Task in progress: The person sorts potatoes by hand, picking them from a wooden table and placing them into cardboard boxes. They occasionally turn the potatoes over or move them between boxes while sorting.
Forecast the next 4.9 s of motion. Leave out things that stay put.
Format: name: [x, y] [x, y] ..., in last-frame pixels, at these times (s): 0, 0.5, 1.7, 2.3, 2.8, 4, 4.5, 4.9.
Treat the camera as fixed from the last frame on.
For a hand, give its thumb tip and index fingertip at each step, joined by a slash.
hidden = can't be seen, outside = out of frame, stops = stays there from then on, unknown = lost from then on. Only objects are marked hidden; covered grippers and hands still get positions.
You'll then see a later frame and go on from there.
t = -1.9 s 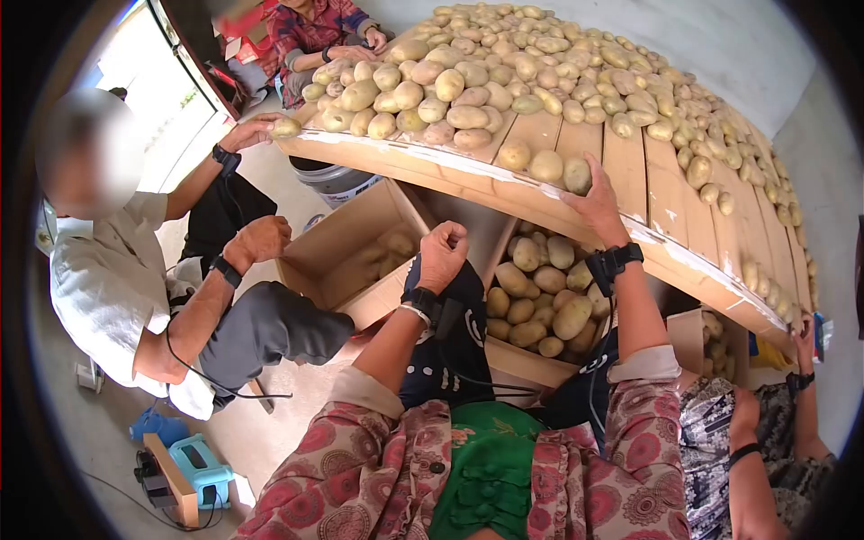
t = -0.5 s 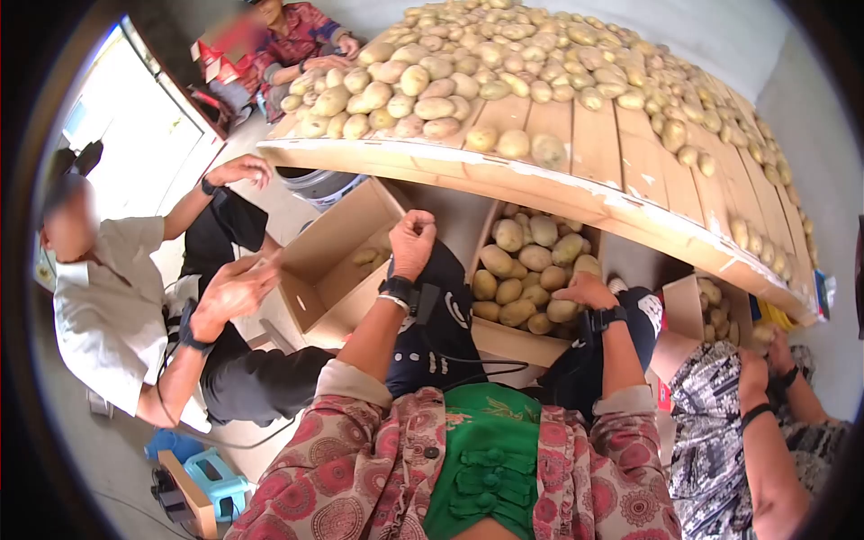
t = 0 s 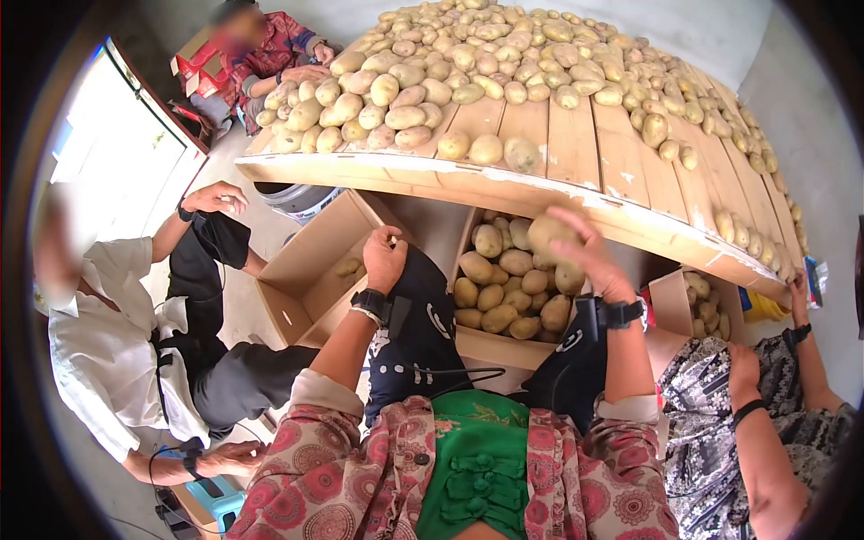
large yellow potato: [548, 236] [553, 154] [562, 159] stops
plump tan potato: [570, 277] [570, 277] [566, 273] [603, 157] [601, 169] stops
potato with dark spots: [555, 313] [555, 313] [555, 313] [555, 313] [555, 313] [578, 273] [651, 237] [636, 180]
right hand: [554, 244]/[551, 212] [555, 154]/[572, 138] [560, 284]/[566, 258] [593, 160]/[613, 142] [624, 163]/[625, 158] [578, 278]/[573, 257] [671, 216]/[656, 210] [643, 162]/[644, 159]

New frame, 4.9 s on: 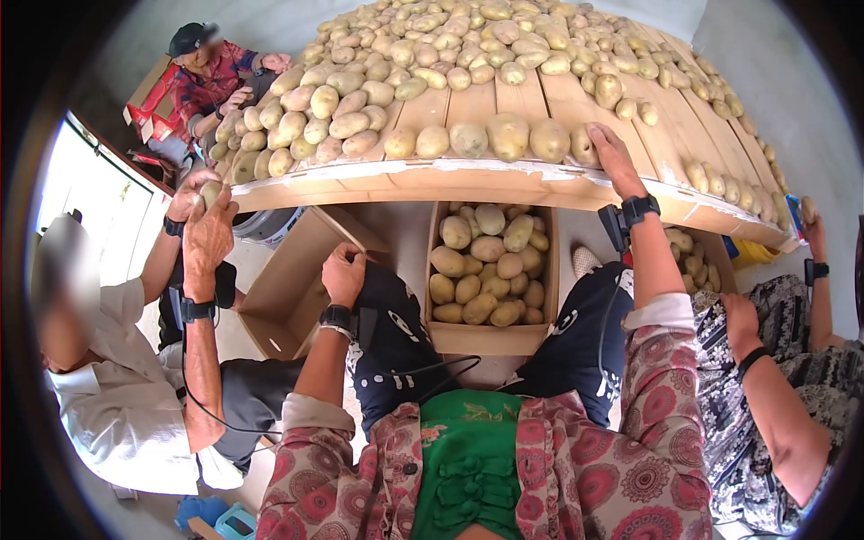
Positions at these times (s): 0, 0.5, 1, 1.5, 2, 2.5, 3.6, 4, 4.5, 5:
long yellow-green potato: [518, 234] [518, 234] [518, 234] [515, 236] [532, 248] [598, 209] [618, 150] stops
oval tan potato: [448, 262] [448, 262] [448, 262] [448, 262] [448, 262] [448, 262] [448, 262] [448, 262] [442, 257] [485, 265]
right hand: [590, 127]/[591, 124] [628, 132]/[620, 125] [525, 230]/[533, 222] [506, 224]/[522, 203] [522, 242]/[533, 243] [595, 202]/[599, 182] [615, 143]/[628, 134] [596, 151]/[600, 139] [437, 266]/[440, 251] [484, 271]/[482, 252]

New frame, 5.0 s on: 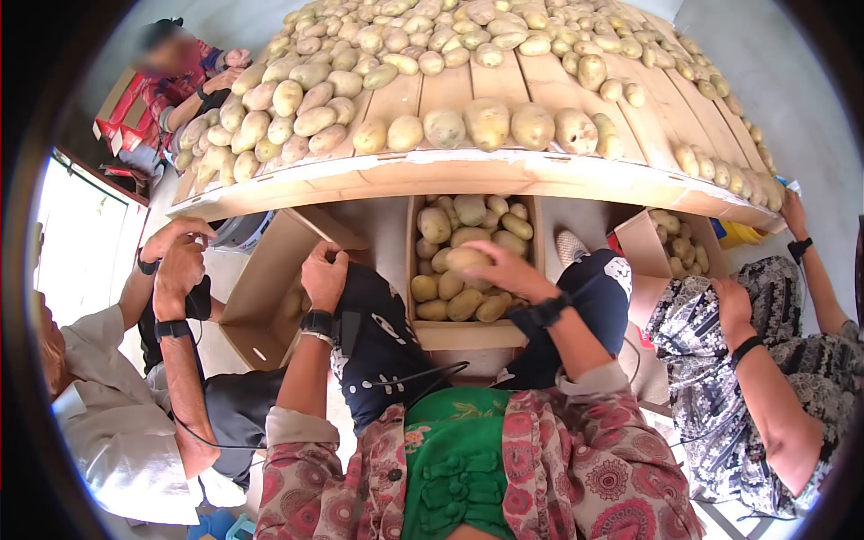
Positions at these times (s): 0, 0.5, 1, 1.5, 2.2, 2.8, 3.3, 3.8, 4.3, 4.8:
oval tan potato: [467, 261] [650, 133] [634, 136] stops
long pale potato: [470, 208] [470, 208] [470, 208] [470, 208] [468, 206] [593, 187] [663, 139] [657, 142] stops
smooth beige potato: hidden [470, 303] [470, 303] [470, 303] [470, 303] [470, 303] [470, 303] [470, 303] [454, 280] [436, 176]
right hand: [468, 269]/[464, 247] [649, 133]/[667, 117] [648, 136]/[656, 125] [481, 242]/[476, 221] [467, 223]/[463, 191] [624, 203]/[602, 169] [655, 146]/[661, 131] [503, 211]/[500, 203] [453, 291]/[451, 276] [450, 143]/[418, 162]

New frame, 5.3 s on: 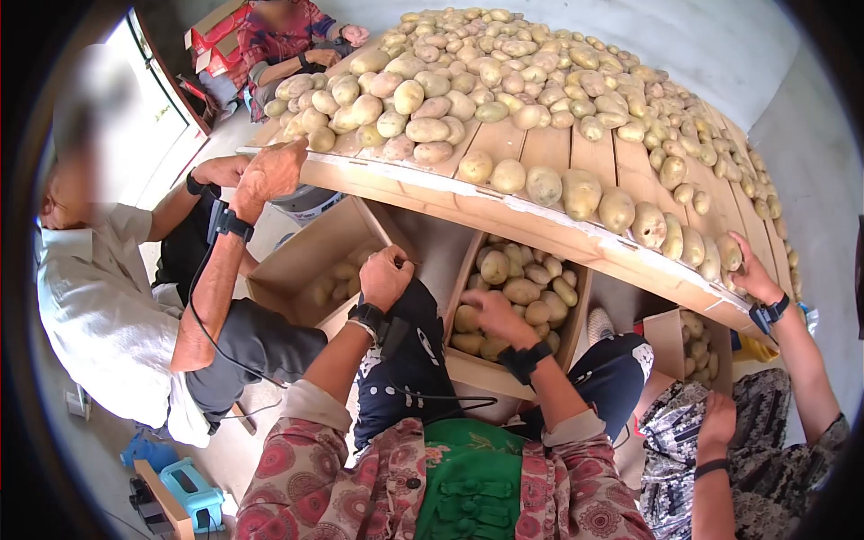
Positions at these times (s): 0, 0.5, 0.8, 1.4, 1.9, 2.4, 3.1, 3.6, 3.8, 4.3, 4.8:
oblong greenish potato: hidden hidden [498, 341] [510, 325] [553, 124] [510, 113] stops
oval yellow potato: hidden hidden hidden hidden hidden hidden hidden hidden hidden [450, 215] [479, 115]
left hand: [407, 264]/[402, 261] [406, 264]/[403, 263] [404, 268]/[399, 266] [404, 272]/[400, 268] [401, 271]/[398, 268] [398, 267]/[396, 265] [484, 315]/[480, 293] [480, 323]/[476, 318] [479, 323]/[475, 309] [458, 210]/[478, 212] [479, 186]/[488, 173]
right hand: [463, 313]/[461, 298] [481, 351]/[480, 333] [487, 353]/[489, 335] [502, 344]/[504, 328] [563, 166]/[554, 137] [602, 320]/[597, 310] [595, 314]/[587, 303] [597, 306]/[589, 297] stops

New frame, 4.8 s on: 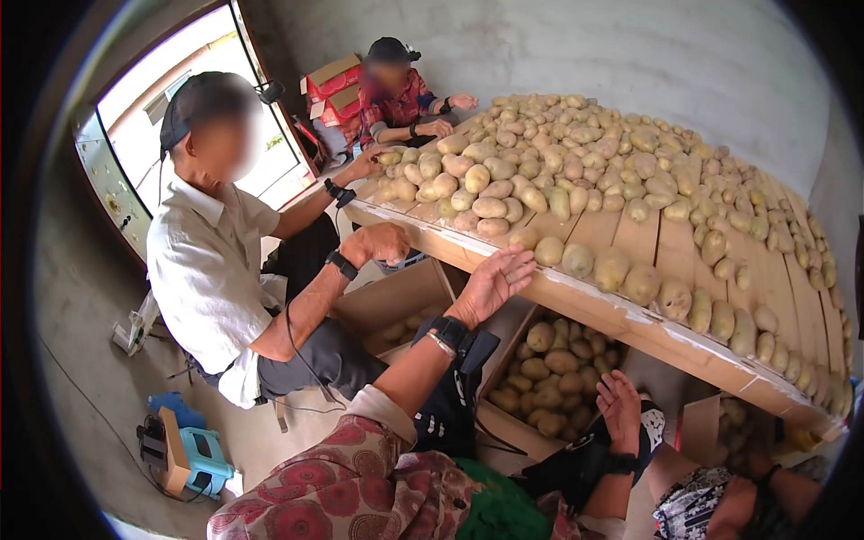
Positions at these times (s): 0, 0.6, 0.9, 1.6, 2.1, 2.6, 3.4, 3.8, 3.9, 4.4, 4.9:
oval golden potato: hidden hidden hidden [491, 327] [579, 198] [579, 198] [579, 198] [579, 198] [579, 198] [579, 198] hidden
large golden potato: hidden hidden hidden hidden hidden hidden hidden hidden [531, 373] [520, 363] [584, 217]
left hand: [509, 256]/[521, 248] [512, 406]/[517, 392] [510, 407]/[507, 395] [479, 305]/[499, 316] [519, 209]/[527, 209] [527, 359]/[522, 329] [551, 343]/[551, 322] [542, 372]/[543, 351] [541, 394]/[542, 372] [524, 333]/[539, 351] [573, 207]/[571, 205]

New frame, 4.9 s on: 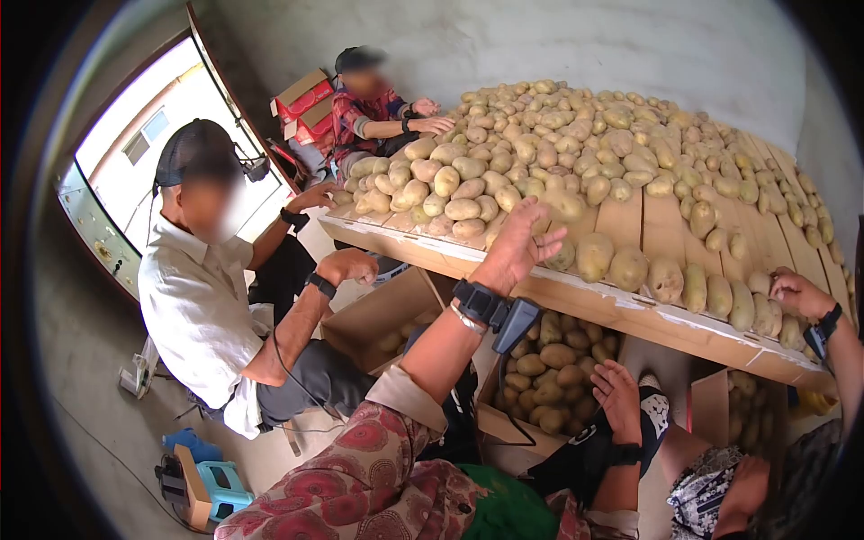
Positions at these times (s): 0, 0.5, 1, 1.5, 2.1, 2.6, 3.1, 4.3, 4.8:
brownish potato: hidden hidden hidden [574, 379] [592, 258] hidden hidden [644, 207] [644, 207]
left hand: [541, 200]/[542, 197] [454, 320]/[453, 310] [443, 325]/[444, 317] [440, 319]/[438, 317] [439, 319]/[438, 318] [433, 320]/[432, 320] [437, 321]/[436, 321] stops
right hand: [611, 371]/[607, 362] [590, 373]/[588, 366] [542, 391]/[555, 369] [553, 388]/[568, 367] [583, 266]/[573, 253] [550, 383]/[555, 368] [541, 374]/[546, 346] [576, 280]/[556, 284] [632, 339]/[628, 327]

